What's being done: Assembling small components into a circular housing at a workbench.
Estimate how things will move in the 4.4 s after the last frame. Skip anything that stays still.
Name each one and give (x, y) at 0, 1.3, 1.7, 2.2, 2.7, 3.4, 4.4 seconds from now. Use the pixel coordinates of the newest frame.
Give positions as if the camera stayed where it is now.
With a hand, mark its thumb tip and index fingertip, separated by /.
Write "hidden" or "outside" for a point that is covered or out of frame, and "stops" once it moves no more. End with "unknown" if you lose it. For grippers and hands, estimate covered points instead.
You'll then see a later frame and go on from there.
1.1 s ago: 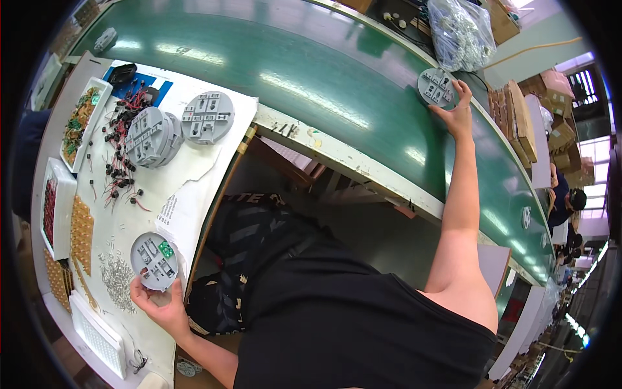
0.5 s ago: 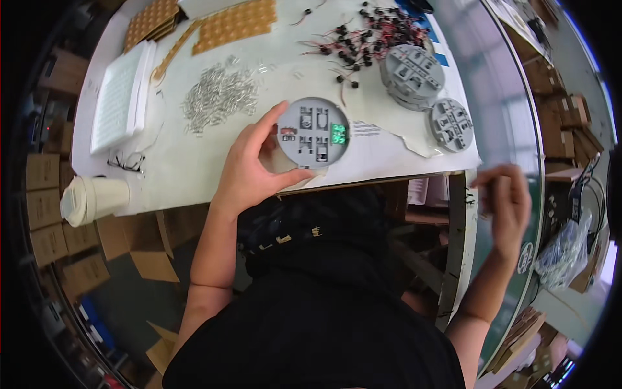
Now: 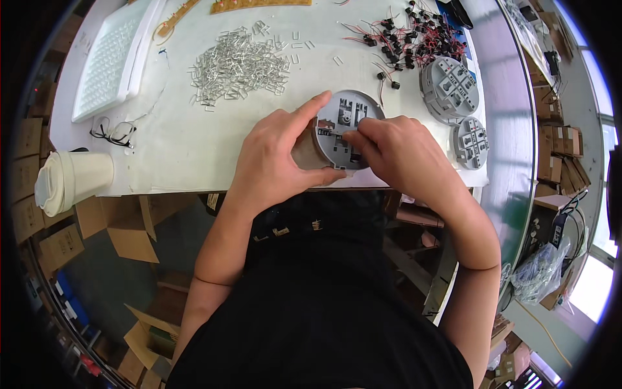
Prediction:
gray circular housing with green circuit board: (348, 129) (342, 135) (359, 132) (544, 171) (526, 186) stops
gray circular housing: (470, 143) (470, 143) (470, 143) (470, 143) (480, 142) (315, 144) (324, 137)
small metal screwdriver: (340, 135) hidden (373, 148) hidden hidden (330, 39) (326, 78)
small green component: hidden hidden hidden (385, 116) (357, 135) (293, 94) (293, 114)
left hand: (336, 173)/(328, 94) (329, 183)/(321, 102) (331, 163)/(335, 105) (376, 120)/(383, 105) (357, 142)/(363, 113) (297, 178)/(309, 95) (317, 171)/(297, 102)
right hand: (351, 140)/(373, 144) (344, 147)/(359, 147) (364, 170)/(376, 147) (561, 160)/(561, 162) (505, 174)/(510, 170) (335, 63)/(334, 53) (317, 105)/(330, 93)

